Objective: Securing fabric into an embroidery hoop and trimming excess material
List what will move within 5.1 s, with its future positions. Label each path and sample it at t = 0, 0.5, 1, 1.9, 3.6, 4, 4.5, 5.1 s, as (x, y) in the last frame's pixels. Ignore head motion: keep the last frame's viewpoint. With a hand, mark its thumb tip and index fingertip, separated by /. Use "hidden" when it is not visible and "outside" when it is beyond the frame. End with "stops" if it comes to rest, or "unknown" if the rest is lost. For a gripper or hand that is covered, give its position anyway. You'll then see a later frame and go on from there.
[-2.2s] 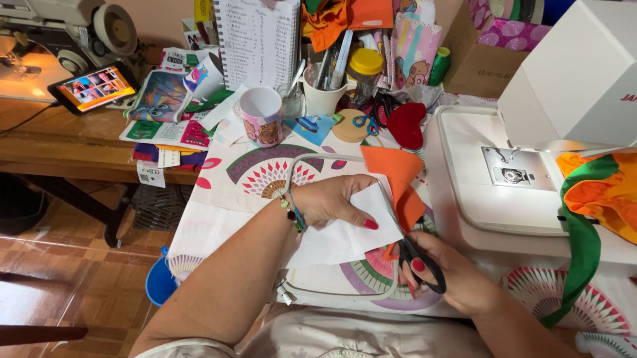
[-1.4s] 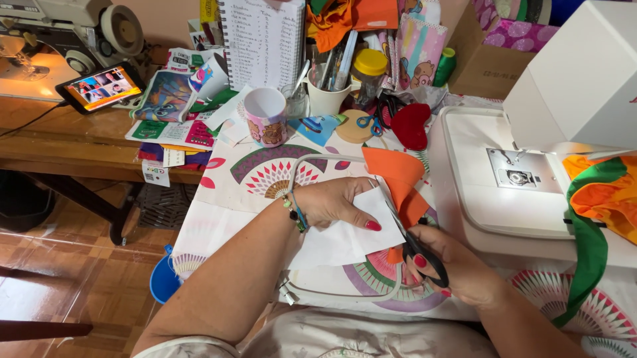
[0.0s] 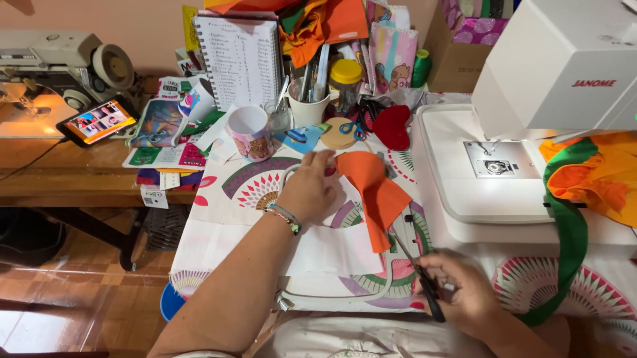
black-handled scissors: (418, 271) (363, 319) (381, 301) (376, 311) hidden hidden hidden hidden
orange fabric scrap: (376, 197) (373, 203) (416, 28) (244, 40) stops
white stabilizer strip: (323, 251) (323, 251) (323, 251) (361, 259) (287, 232) (297, 226) (305, 227) (307, 227)
left hand: (330, 191)/(333, 159) (350, 195)/(354, 188) (375, 12)/outside (364, 269)/(359, 234) (352, 273)/(357, 226) (345, 249)/(350, 222) (337, 220)/(334, 208) (314, 181)/(311, 179)
right hand: (410, 305)/(415, 269) (394, 332)/(367, 292) (397, 302)/(373, 289) (403, 321)/(378, 287) unknown

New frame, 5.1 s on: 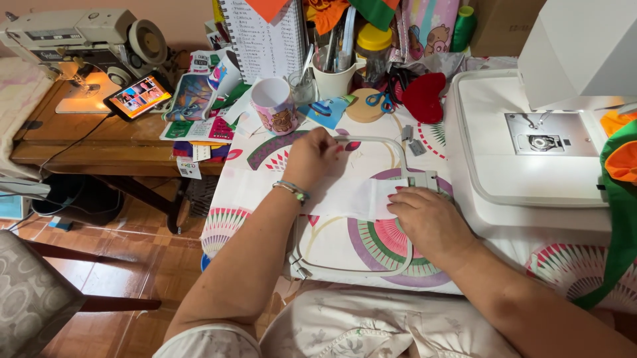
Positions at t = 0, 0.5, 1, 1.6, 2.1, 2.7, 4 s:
pink printed mug: (274, 105) (274, 105) (274, 105) (274, 105) (265, 101) (237, 162) (232, 169)
left hand: (336, 151)/(334, 149) (164, 171)/(153, 143) (273, 205)/(256, 176) (277, 156)/(240, 118) (284, 109)/(238, 79) (261, 176)/(210, 139) (405, 160)/(394, 143)
right hand: (393, 214)/(388, 209) (407, 209)/(395, 200) (408, 216)/(398, 199) (407, 216)/(397, 196) (407, 213)/(397, 196) (404, 217)/(398, 195) outside

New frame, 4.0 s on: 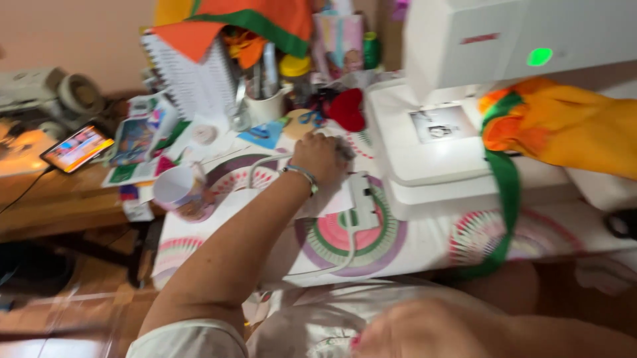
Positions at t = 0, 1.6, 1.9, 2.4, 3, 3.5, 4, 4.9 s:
yellow gathered garment with green band: (567, 129) outside (445, 235) (271, 219) (279, 185) (281, 189) stops
left hand: (341, 162)/(331, 149) (509, 263)/(523, 184) (250, 278)/(243, 227) (212, 166)/(149, 126) (228, 124)/(215, 114) (227, 126)/(220, 118) (243, 143)/(242, 114) (289, 188)/(276, 166)

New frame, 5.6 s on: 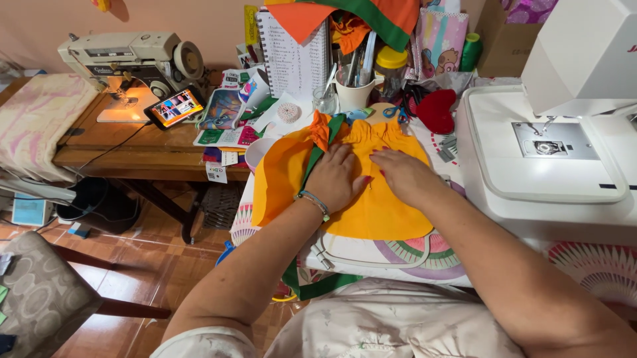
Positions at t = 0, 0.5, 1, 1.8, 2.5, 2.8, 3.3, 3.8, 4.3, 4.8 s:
yellow gathered garment with green band: (358, 181) (358, 182) (360, 178) (362, 178) (357, 180) (328, 172) (359, 177) stops
left hand: (369, 177)/(355, 155) (358, 168)/(355, 149) (357, 166)/(351, 147) (354, 165)/(344, 142) (352, 167)/(344, 145) (351, 173)/(353, 145) (356, 164)/(346, 142) (355, 177)/(339, 155) (353, 175)/(338, 152) (355, 161)/(352, 155)
right hand: (387, 167)/(372, 156) (398, 148)/(393, 138) (419, 136)/(422, 131) (418, 144)/(422, 141) (378, 136)/(383, 131) (353, 135)/(353, 131) (374, 201)/(375, 185) (409, 179)/(409, 168) (418, 166)/(414, 158) (429, 142)/(432, 135)

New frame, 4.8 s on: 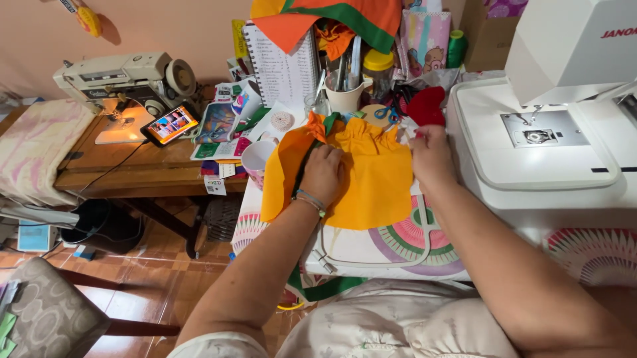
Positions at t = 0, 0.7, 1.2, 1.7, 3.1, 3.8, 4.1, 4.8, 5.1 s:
left hand: (346, 162)/(343, 156) (361, 219)/(362, 185) (333, 224)/(343, 202) (322, 211)/(328, 193) (304, 202)/(317, 194) (302, 204)/(315, 196) (303, 207)/(313, 200) (352, 165)/(356, 144) (357, 165)/(351, 144)
right hand: (415, 137)/(417, 130) (387, 117)/(391, 114) (389, 151)/(390, 137) (403, 219)/(398, 215) (426, 218)/(418, 217) (427, 217)/(418, 216) (430, 217)/(418, 213) (366, 167)/(367, 143) (368, 163)/(375, 138)

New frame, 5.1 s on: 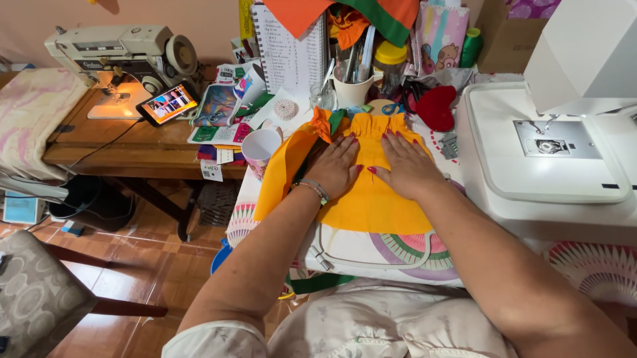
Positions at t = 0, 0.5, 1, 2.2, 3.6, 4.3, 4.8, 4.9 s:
grey inner embroidery hoop: (546, 143) (546, 143) (546, 143) (546, 143) (551, 145) (489, 197) (373, 198) (372, 202)
left hand: (362, 165)/(358, 143) (362, 166)/(353, 143) (363, 166)/(353, 142) (353, 161)/(345, 141) (353, 169)/(345, 145) (353, 167)/(344, 144) (355, 167)/(347, 142) (355, 167)/(348, 139)
right hand: (375, 165)/(384, 139) (384, 159)/(398, 132) (381, 156)/(397, 134) (380, 164)/(394, 141) (535, 221)/(542, 178) (485, 278)/(448, 256) (376, 261)/(354, 250) (377, 263)/(354, 254)

